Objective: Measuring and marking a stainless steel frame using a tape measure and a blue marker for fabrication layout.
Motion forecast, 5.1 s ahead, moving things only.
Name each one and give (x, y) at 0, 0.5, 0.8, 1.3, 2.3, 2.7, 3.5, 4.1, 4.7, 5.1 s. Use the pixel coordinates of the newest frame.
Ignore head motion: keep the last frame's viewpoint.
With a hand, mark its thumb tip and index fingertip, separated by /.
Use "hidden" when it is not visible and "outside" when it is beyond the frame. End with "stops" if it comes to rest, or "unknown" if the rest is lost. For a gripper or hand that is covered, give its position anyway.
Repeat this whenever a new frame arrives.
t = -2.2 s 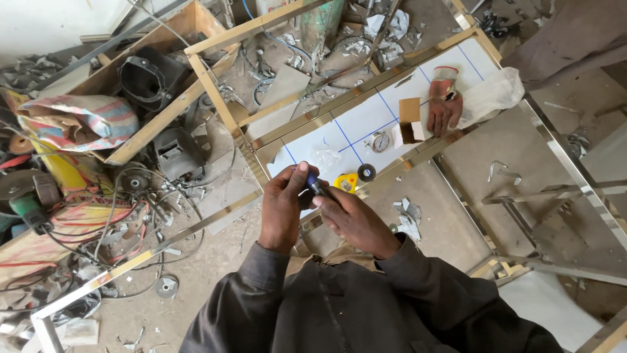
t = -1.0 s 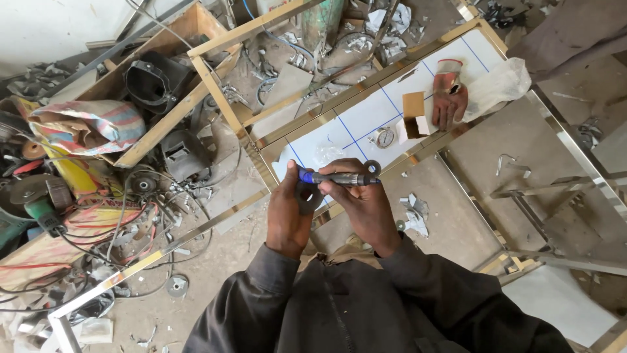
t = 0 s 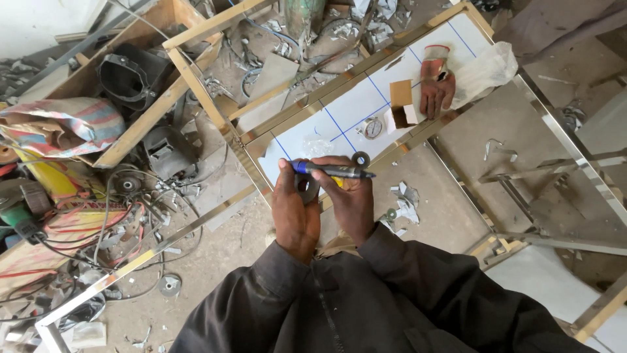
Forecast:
blue-capped marker: (331, 171) (380, 160) (398, 142) (385, 93) (364, 110) (331, 187) (311, 166) (276, 170) (314, 107) (332, 98)
yellow tape measure: (338, 180) (338, 180) (338, 180) (347, 178) (297, 198) (319, 195) (315, 191) (274, 176) (317, 110) (333, 106)
grey metal washer: (306, 186) (330, 175) (367, 151) (372, 104) (366, 104) stops
small clear plastic bag: (318, 146) (318, 146) (318, 146) (318, 146) (366, 118) (373, 104) stops
left hand: (283, 164)/(303, 163) (329, 163)/(330, 148) (351, 152)/(344, 139) (351, 189)/(345, 166) (314, 195)/(289, 182) (309, 186)/(309, 178) (304, 173)/(302, 177) (263, 172)/(262, 170) (230, 162)/(226, 164) (241, 156)/(235, 155)
right hand: (319, 173)/(321, 164) (359, 152)/(361, 159) (375, 144)/(390, 149) (382, 101)/(385, 101) (366, 123)/(365, 117) (323, 191)/(318, 182) (303, 176)/(300, 162) (271, 178)/(267, 165) (322, 113)/(312, 104) (342, 106)/(334, 97)

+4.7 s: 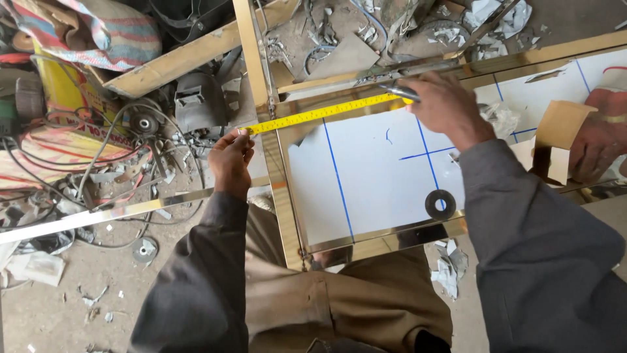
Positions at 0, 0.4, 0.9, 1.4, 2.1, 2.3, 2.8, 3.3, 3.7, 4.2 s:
blue-capped marker: (404, 92) (436, 90) (435, 94) (434, 94) (467, 82) (442, 98) (426, 111) (407, 106) (400, 109) (400, 110)
yellow tape measure: (411, 96) (440, 98) (442, 100) (444, 99) (448, 105) (451, 102) stops
left hand: (247, 130)/(242, 132) (266, 127)/(258, 123) (272, 129)/(281, 122) (272, 124)/(281, 118) (274, 125)/(286, 121) stops
right hand: (413, 106)/(401, 87) (447, 107)/(437, 89) (443, 111)/(439, 90) (440, 114)/(435, 83) (447, 92)/(450, 72) (444, 91)/(449, 55) (409, 111)/(403, 95) (382, 108)/(382, 108) (376, 111)/(378, 110) (375, 111)/(375, 111)

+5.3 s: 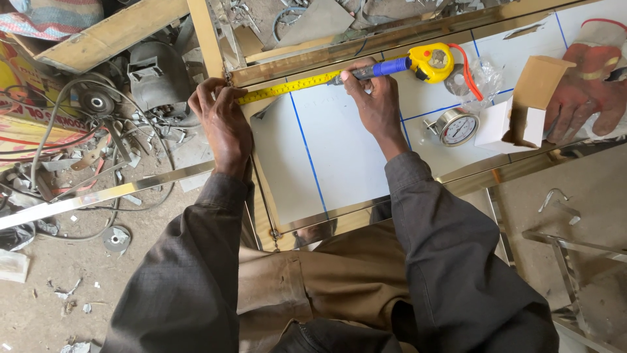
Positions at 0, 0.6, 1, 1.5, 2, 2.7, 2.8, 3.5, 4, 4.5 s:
blue-capped marker: (372, 72) (415, 75) (417, 60) (403, 163) (442, 180) (459, 178) (465, 196) (408, 192) stops
yellow tape measure: (431, 63) (439, 62) (421, 59) (399, 168) (437, 179) (455, 177) (468, 177) (460, 175) stops
left hand: (230, 99)/(245, 94) (230, 102)/(244, 95) (230, 99)/(244, 94) (255, 211)/(263, 205) (256, 212)/(255, 208) (280, 205)/(288, 200) stops
right hand: (346, 75)/(347, 75) (399, 57)/(397, 43) (418, 71)/(421, 35) (395, 176)/(395, 140) (425, 185)/(437, 160) (441, 175)/(455, 150) (435, 182)/(432, 157) (376, 192)/(375, 189) stops

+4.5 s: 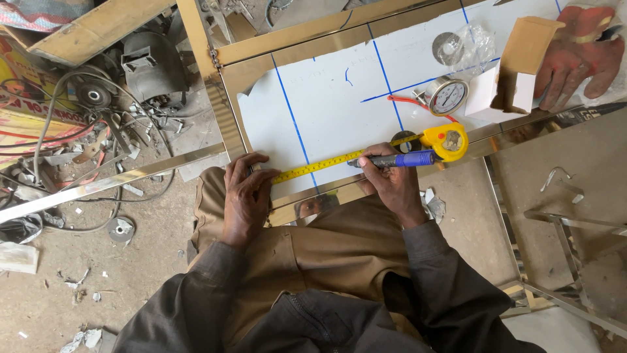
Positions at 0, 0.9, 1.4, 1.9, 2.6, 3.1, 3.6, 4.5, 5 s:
blue-capped marker: (394, 160) (396, 158) (404, 164) (449, 183) (445, 149) (382, 159) (382, 151) outside outside
yellow tape measure: (446, 142) (446, 142) (446, 142) (443, 134) (442, 144) (367, 157) (355, 141) (442, 71) (592, 45)
left hand: (273, 178)/(277, 174) (272, 178)/(277, 174) (272, 178)/(277, 174) (273, 177)/(276, 173) (270, 174)/(276, 174) (341, 161)/(353, 147) (343, 158)/(335, 133) (470, 54)/(459, 71) outside/(603, 52)
right hand: (359, 161)/(360, 160) (366, 157)/(365, 156) (374, 159)/(367, 154) (438, 151)/(438, 141) (422, 145)/(452, 122) (344, 166)/(377, 134) (346, 147)/(384, 122) outside (614, 63)/outside

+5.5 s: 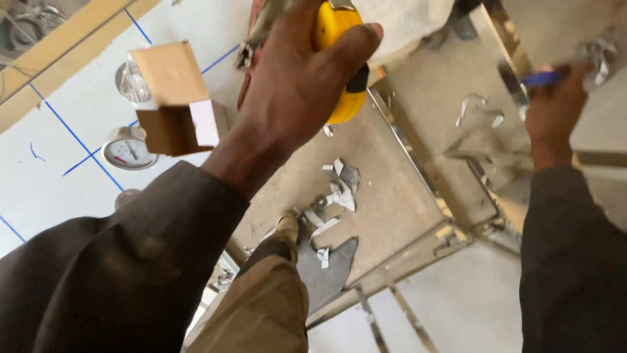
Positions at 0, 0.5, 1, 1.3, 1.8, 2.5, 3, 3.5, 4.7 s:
blue-capped marker: (549, 77) (563, 74) (561, 75) (562, 80) (558, 78) outside outside outside outside
yellow tape measure: (341, 61) outside outside outside outside outside outside outside outside
red and grey work glove: (259, 49) (276, 28) (232, 61) (204, 73) (188, 62) (179, 62) stops
bubble wrap pouch: (407, 24) (345, 24) (295, 45) (245, 39) (217, 29) (208, 12) stops
left hand: (376, 29)/(347, 39) outside outside outside outside outside outside outside outside
right hand: (552, 74)/(560, 71) (563, 86)/(571, 74) (566, 81)/(575, 70) (565, 75)/(574, 71) (564, 81)/(571, 71) outside outside outside outside

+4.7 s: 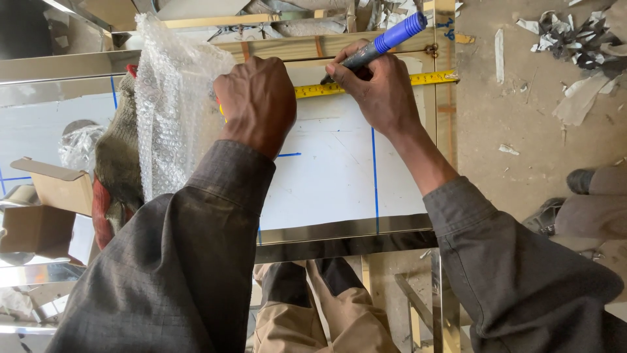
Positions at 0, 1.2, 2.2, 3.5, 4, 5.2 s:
blue-capped marker: (375, 48) (498, 113) (501, 247) (376, 216) (377, 217) (514, 270)
yellow tape measure: (227, 110) (273, 153) (267, 262) (267, 261) (267, 261) (223, 300)
left hand: (262, 86)/(271, 101) (304, 110)/(290, 126) (300, 232)/(284, 236) (283, 229)/(279, 229) (286, 229)/(280, 228) (279, 265)/(271, 257)
right hand: (328, 66)/(335, 73) (474, 95)/(482, 80) (481, 215)/(489, 202) (336, 224)/(337, 235) (337, 224)/(336, 229) (493, 225)/(524, 215)

